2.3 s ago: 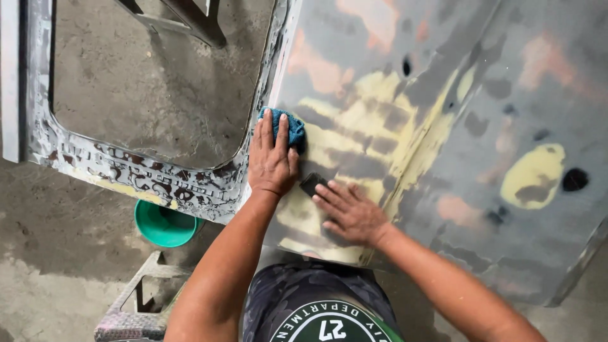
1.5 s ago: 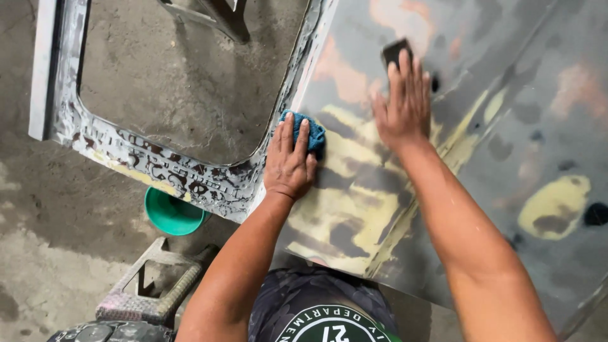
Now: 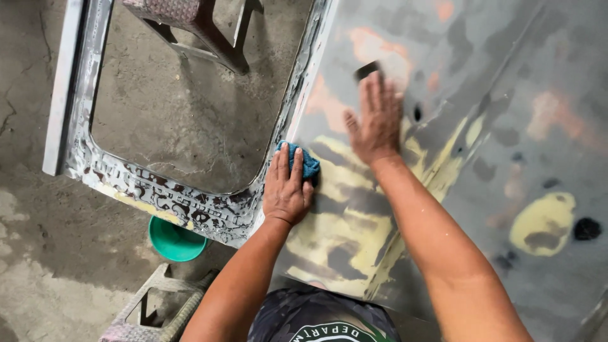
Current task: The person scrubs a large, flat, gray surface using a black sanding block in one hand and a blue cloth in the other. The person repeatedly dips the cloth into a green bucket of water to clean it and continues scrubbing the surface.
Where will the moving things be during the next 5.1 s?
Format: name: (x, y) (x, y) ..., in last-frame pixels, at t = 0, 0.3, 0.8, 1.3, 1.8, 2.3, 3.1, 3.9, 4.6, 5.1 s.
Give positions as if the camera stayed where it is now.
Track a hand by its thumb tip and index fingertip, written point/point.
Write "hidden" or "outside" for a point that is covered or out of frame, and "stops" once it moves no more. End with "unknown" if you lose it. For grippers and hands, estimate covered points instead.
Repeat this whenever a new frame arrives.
blue cloth: (302, 161) (305, 151) (304, 152) (304, 152) (303, 152) (312, 153) (414, 101) (292, 216) (169, 282) (113, 280)
black sanding block: (370, 76) (386, 83) (433, 67) (484, 86) (457, 101) (436, 158) (499, 167) (423, 193) (182, 255) (137, 263)
left hand: (306, 184)/(297, 149) (311, 173)/(301, 138) (310, 174)/(299, 139) (310, 174)/(299, 139) (308, 173)/(298, 138) (321, 168)/(310, 134) (427, 127)/(432, 87) (303, 238)/(301, 209) (167, 289)/(162, 275) (123, 291)/(121, 284)
right hand: (344, 112)/(368, 77) (356, 135)/(364, 99) (388, 102)/(417, 72) (427, 108)/(456, 88) (415, 129)/(448, 104) (419, 191)/(440, 163) (464, 190)/(488, 170) (388, 209)/(409, 192) (193, 273)/(183, 259) (139, 257)/(134, 254)

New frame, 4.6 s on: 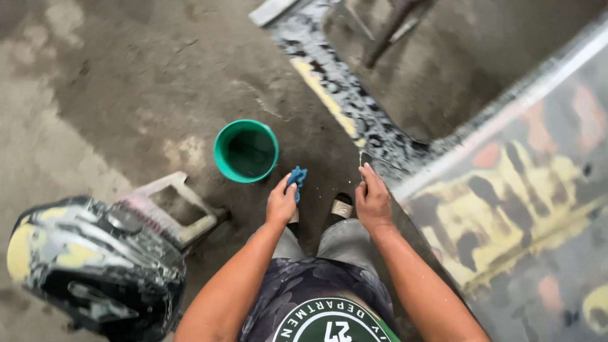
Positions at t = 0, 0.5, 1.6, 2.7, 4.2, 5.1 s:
blue cloth: (296, 181) (231, 148) hidden hidden (239, 154) (244, 153)
black sanding block: (363, 161) (266, 148) (242, 157) (244, 165) (242, 163) hidden
left hand: (294, 184)/(291, 171) (239, 163)/(232, 157) (247, 158)/(244, 156) (246, 165)/(244, 163) (248, 164)/(246, 161) (254, 165)/(250, 164)
right hand: (361, 182)/(361, 165) (276, 144)/(269, 138) (254, 151)/(253, 144) (260, 156)/(257, 149) (248, 157)/(250, 159) (259, 156)/(259, 154)

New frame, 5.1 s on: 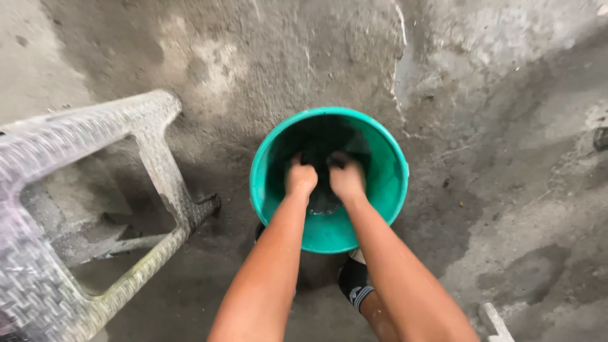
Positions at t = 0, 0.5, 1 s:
left hand: (309, 162)/(301, 152) (327, 178)/(324, 161) (305, 169)/(303, 156)
right hand: (332, 163)/(332, 156) (338, 162)/(347, 164) (337, 181)/(341, 178)

